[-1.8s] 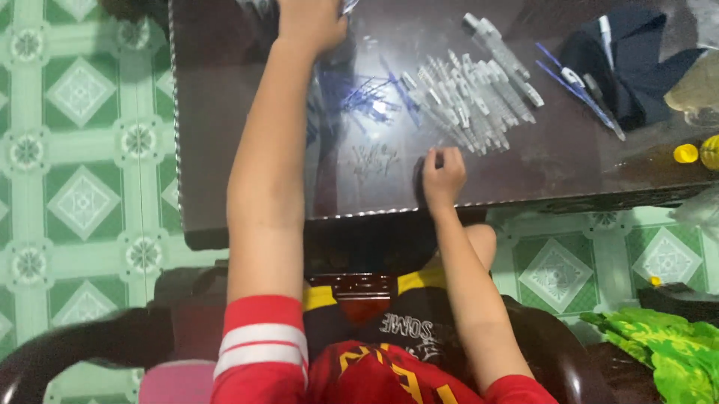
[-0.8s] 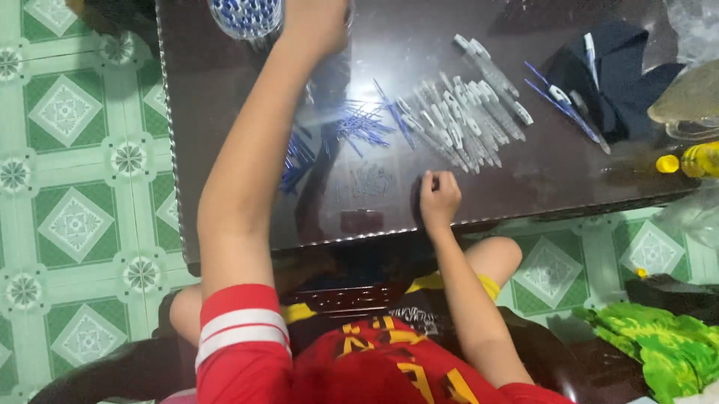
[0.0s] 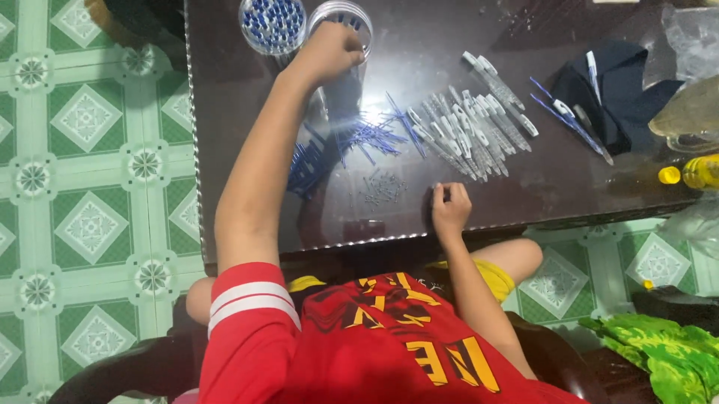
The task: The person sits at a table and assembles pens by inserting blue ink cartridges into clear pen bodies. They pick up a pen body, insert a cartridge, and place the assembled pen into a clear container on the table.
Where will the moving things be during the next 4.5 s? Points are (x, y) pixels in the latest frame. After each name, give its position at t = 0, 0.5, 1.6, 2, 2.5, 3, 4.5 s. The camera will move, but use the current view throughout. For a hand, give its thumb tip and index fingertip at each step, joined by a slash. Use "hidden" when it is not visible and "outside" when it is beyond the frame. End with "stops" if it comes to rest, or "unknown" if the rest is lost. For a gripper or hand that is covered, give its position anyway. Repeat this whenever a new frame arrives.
clear pen with white clip: hidden hidden hidden (410, 242) (427, 241) (430, 242) (438, 254)
left hand: (362, 55)/(358, 56) (366, 34)/(349, 46) (314, 30)/(306, 44) (371, 255)/(373, 263) (390, 260)/(385, 254) (387, 249)/(381, 253) (382, 238)/(375, 262)
right hand: (440, 185)/(441, 192) (438, 183)/(439, 191) (452, 181)/(447, 190) (384, 236)/(368, 241) (410, 229)/(391, 235) (412, 228)/(391, 236) (419, 237)/(399, 241)

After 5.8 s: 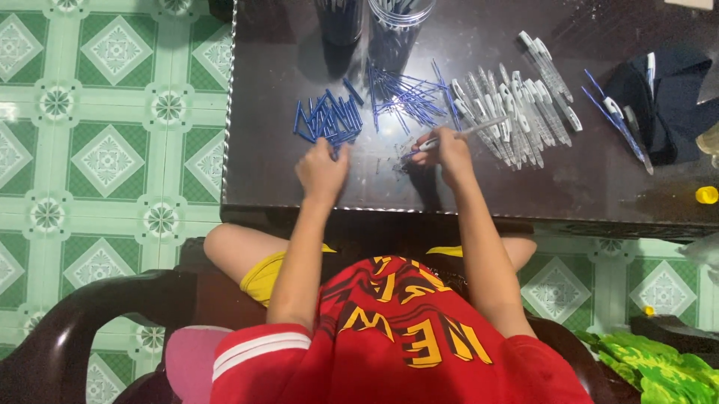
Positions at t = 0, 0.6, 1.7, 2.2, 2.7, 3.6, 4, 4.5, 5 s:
clear pen with white clip: (462, 134) (481, 145) (471, 145) (511, 114) (529, 105) hidden hidden hidden hidden
left hand: (348, 147)/(333, 154) (385, 153)/(388, 154) (397, 142)/(397, 143) (407, 156)/(407, 151) (440, 130)/(448, 123) (366, 39)/(374, 25) (393, 15)/outside outside (415, 206)/(427, 201)
right hand: (433, 131)/(419, 141) (461, 131)/(442, 137) (444, 130)/(426, 142) (488, 104)/(481, 117) (514, 109)/(528, 105) (443, 154)/(437, 147) (451, 154)/(452, 133) (460, 152)/(461, 134) (440, 212)/(438, 182)

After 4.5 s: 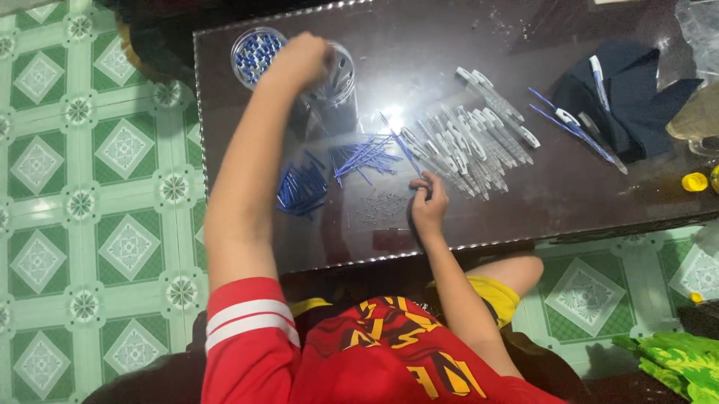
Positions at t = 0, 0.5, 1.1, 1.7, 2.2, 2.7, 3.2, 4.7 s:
clear pen with white clip: hidden (358, 285) (362, 333) (380, 244) (391, 238) hidden hidden hidden
thin blue ink cartridge: hidden hidden hidden (323, 245) (327, 245) (350, 198) (369, 162) hidden
left hand: (317, 66)/(327, 73) (333, 292)/(350, 281) (340, 336)/(332, 348) (329, 249)/(328, 235) (301, 236)/(310, 258) (293, 201)/(291, 201) (353, 158)/(358, 154) (398, 219)/(388, 204)
right hand: (424, 190)/(421, 173) (374, 281)/(359, 259) (363, 332)/(349, 309) (366, 248)/(349, 242) (372, 243)/(349, 238) (383, 209)/(363, 187) (399, 196)/(369, 171) (418, 212)/(407, 200)

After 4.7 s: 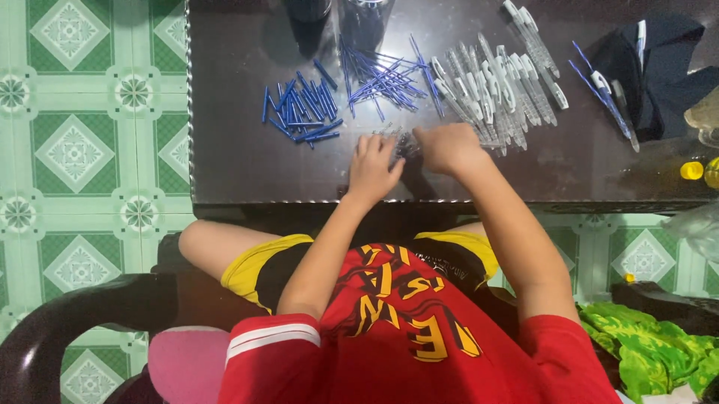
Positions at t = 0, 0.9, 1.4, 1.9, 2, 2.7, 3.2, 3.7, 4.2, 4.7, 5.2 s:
clear pen with white clip: hidden (456, 110) (448, 141) (481, 116) hidden hidden hidden hidden hidden hidden hidden
clear pen with white clip: hidden hidden hidden hidden hidden (439, 168) (427, 189) (437, 184) (389, 203) (387, 189) (418, 164)
left hand: (403, 159)/(396, 141) outside outside outside outside (399, 189)/(398, 173) (392, 207)/(382, 199) (415, 200)/(395, 200) (381, 199)/(362, 200) (372, 171)/(359, 194) (351, 135)/(355, 171)
right hand: (429, 153)/(417, 140) (483, 87)/(510, 57) (445, 131)/(452, 128) (474, 116)/(478, 117) (501, 93)/(502, 93) (459, 160)/(425, 172) (472, 153)/(454, 184) (484, 150)/(469, 169) (388, 211)/(377, 207) (377, 191)/(372, 190) (394, 166)/(382, 151)

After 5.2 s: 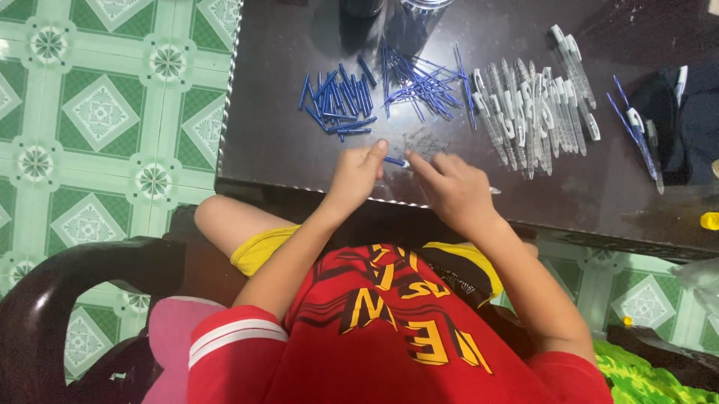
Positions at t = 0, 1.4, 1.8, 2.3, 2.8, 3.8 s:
clear pen with white clip: (447, 177) (457, 214) (478, 191) (445, 171) (453, 139) (433, 161)
thin blue ink cartridge: (393, 162) hidden (406, 166) (387, 137) (392, 147) hidden
left hand: (385, 138)/(383, 174) (431, 200)/(424, 195) (364, 139)/(361, 172) (339, 115)/(339, 139) (364, 142)/(367, 160) (416, 141)/(426, 145)
right hand: (422, 175)/(413, 159) (448, 218)/(440, 205) (461, 190)/(457, 168) (434, 175)/(425, 149) (429, 132)/(430, 130) (428, 171)/(435, 166)

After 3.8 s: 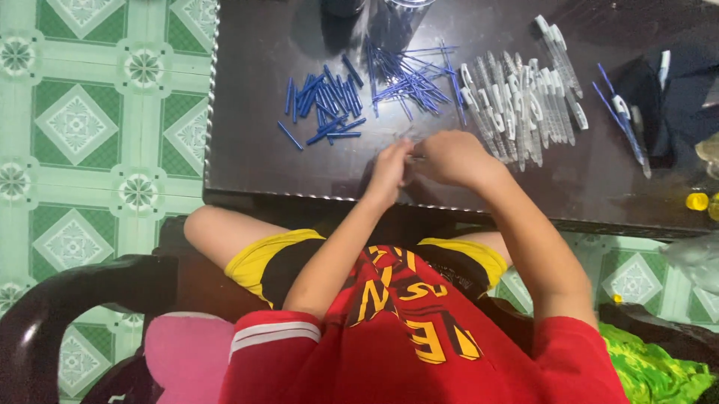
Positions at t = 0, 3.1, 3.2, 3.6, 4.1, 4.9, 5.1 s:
clear pen with white clip: hidden hidden hidden outside (406, 198) (431, 214) (437, 226)
right hand: (416, 167)/(423, 162) (516, 89)/(506, 93) (505, 88)/(496, 93) (459, 55)/(510, 5) (414, 204)/(400, 177) (439, 217)/(433, 202) (447, 227)/(440, 210)

